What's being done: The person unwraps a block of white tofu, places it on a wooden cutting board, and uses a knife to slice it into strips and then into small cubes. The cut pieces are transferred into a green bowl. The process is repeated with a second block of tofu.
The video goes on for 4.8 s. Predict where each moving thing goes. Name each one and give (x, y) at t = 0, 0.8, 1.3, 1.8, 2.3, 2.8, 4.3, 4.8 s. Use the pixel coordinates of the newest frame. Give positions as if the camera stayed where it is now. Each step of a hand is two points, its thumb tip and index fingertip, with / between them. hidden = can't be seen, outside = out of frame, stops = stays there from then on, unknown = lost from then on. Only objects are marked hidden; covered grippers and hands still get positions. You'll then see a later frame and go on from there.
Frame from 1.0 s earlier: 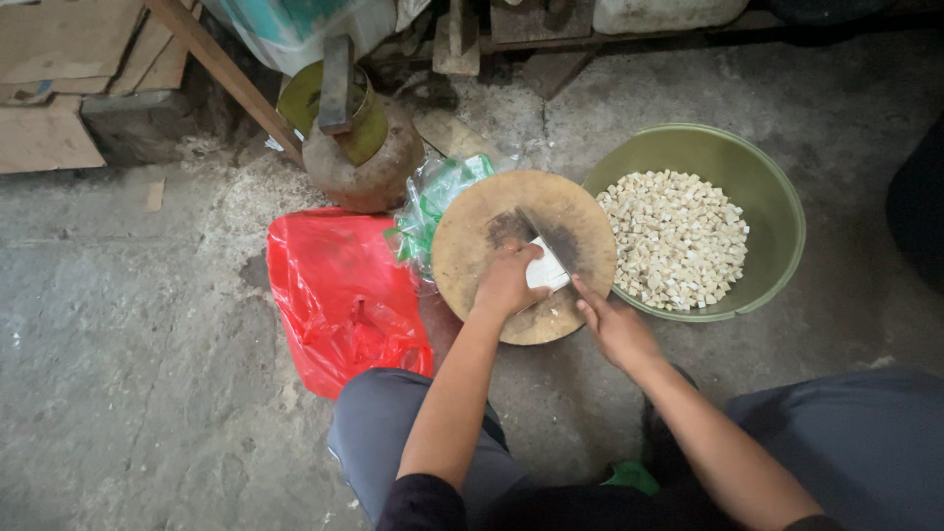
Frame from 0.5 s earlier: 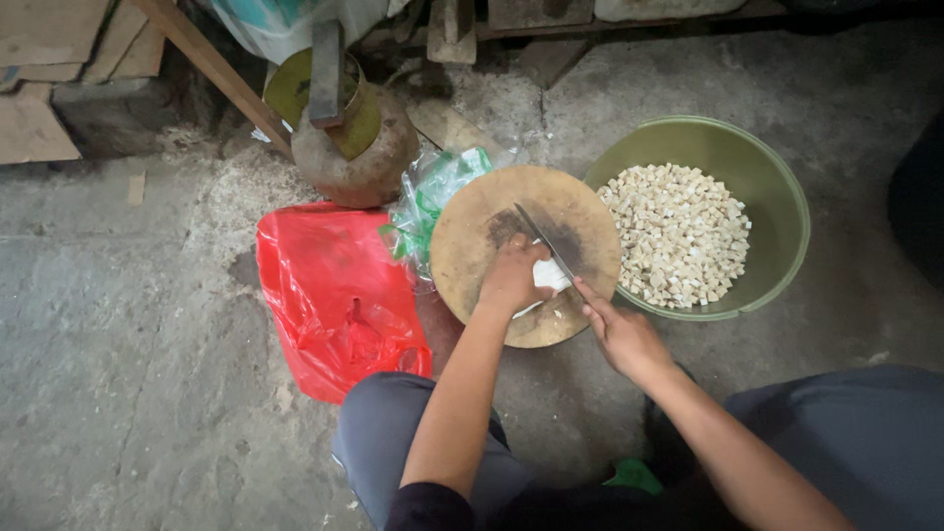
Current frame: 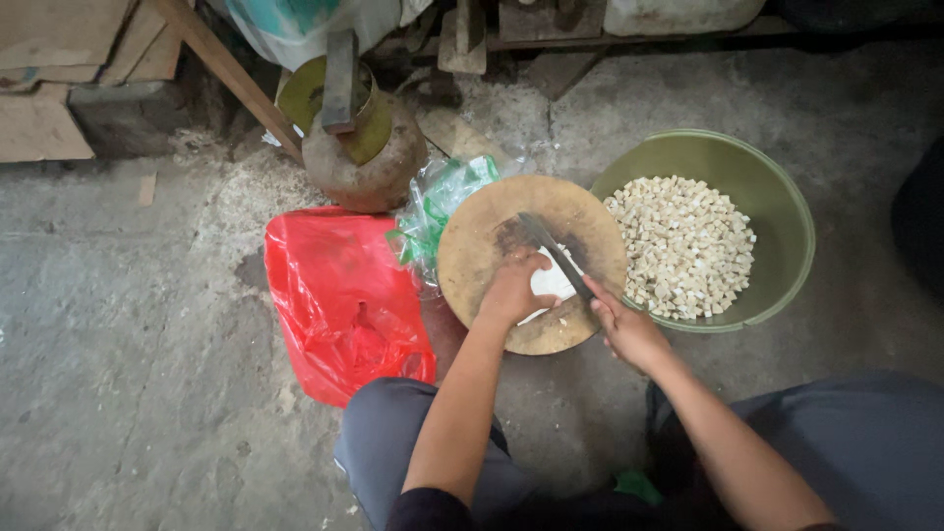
kitchen knife: (561, 258) (558, 258) (565, 253) (556, 264) (556, 260) (634, 241) (546, 269) (558, 267)
right hand: (593, 301)/(587, 279) (591, 322)/(584, 289) (594, 298)/(589, 275) (582, 324)/(577, 290) (591, 306)/(585, 282) (654, 281)/(656, 258) (571, 339)/(569, 302) (589, 313)/(584, 288)

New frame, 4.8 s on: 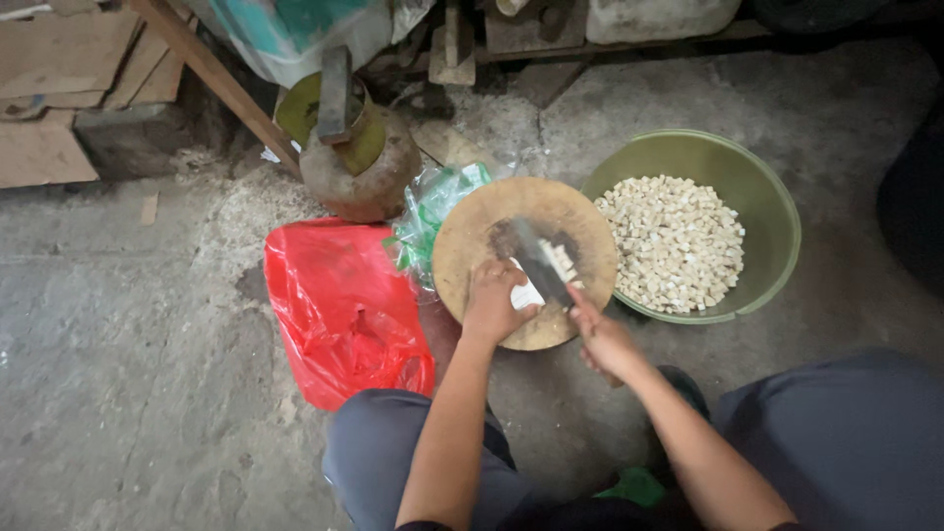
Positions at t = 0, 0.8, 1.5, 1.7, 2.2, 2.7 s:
left hand: (534, 309)/(524, 281) (531, 308)/(517, 265) (523, 326)/(508, 253) (525, 313)/(522, 272) (528, 300)/(511, 275) (517, 292)/(515, 273)
right hand: (577, 313)/(572, 290) (572, 326)/(568, 297) (559, 332)/(557, 301) stops

